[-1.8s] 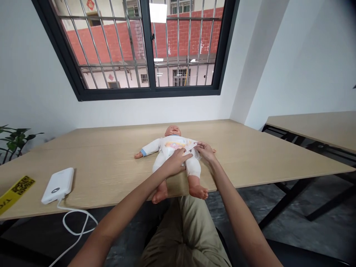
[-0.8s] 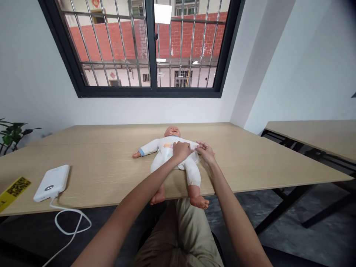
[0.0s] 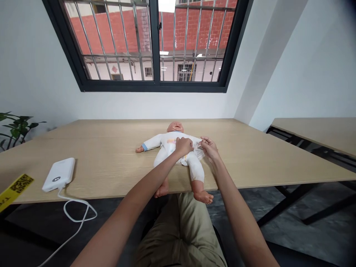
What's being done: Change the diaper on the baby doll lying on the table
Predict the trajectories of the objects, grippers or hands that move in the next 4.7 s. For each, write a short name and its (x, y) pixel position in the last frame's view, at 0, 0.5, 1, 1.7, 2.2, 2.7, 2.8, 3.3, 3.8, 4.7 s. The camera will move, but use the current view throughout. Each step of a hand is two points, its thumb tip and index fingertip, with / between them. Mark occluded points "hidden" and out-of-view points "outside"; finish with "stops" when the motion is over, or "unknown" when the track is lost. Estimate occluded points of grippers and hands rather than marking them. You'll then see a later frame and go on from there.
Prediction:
left hand: (192, 148)/(191, 149) (196, 146)/(193, 148) (193, 141)/(193, 147) (193, 148)/(192, 150) (192, 148)/(192, 146) (187, 146)/(185, 141) (187, 147)/(182, 139) (185, 146)/(183, 140) (180, 144)/(181, 144) (178, 145)/(179, 146)
right hand: (200, 143)/(201, 138) (199, 143)/(201, 138) (200, 143)/(202, 138) (200, 142)/(201, 138) (198, 144)/(199, 138) (187, 143)/(188, 134) (185, 142)/(187, 134) (182, 144)/(186, 138) (190, 141)/(186, 141) (187, 143)/(182, 146)

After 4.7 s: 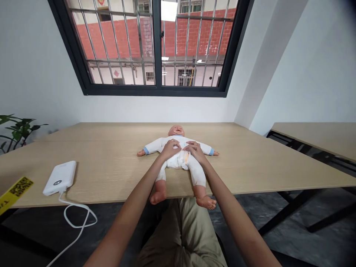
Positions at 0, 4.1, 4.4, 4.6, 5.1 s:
left hand: (180, 148)/(181, 149) (165, 147)/(164, 143) (165, 148)/(164, 145) (161, 146)/(159, 144) (162, 153)/(163, 145)
right hand: (188, 147)/(183, 150) (192, 142)/(191, 141) stops

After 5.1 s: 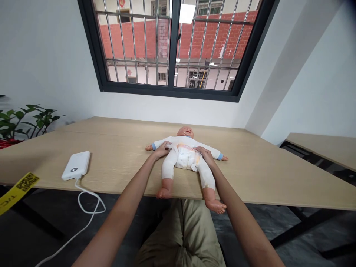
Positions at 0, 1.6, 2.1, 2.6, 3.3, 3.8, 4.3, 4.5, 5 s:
right hand: (199, 145)/(199, 143) (197, 148)/(192, 148) (190, 137)/(187, 139) (170, 147)/(167, 145) unknown

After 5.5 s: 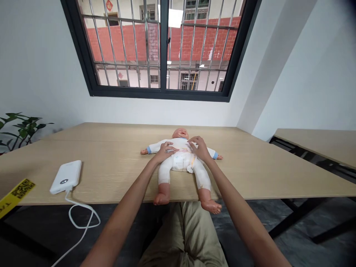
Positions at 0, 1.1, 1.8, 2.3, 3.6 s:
left hand: (175, 152)/(178, 151) (171, 146)/(178, 145) (171, 144)/(177, 146) (177, 151)/(179, 149) (176, 153)/(179, 151)
right hand: (191, 144)/(188, 144) (203, 150)/(200, 149) (203, 150)/(200, 149) (191, 150)/(188, 150) (192, 149)/(188, 151)

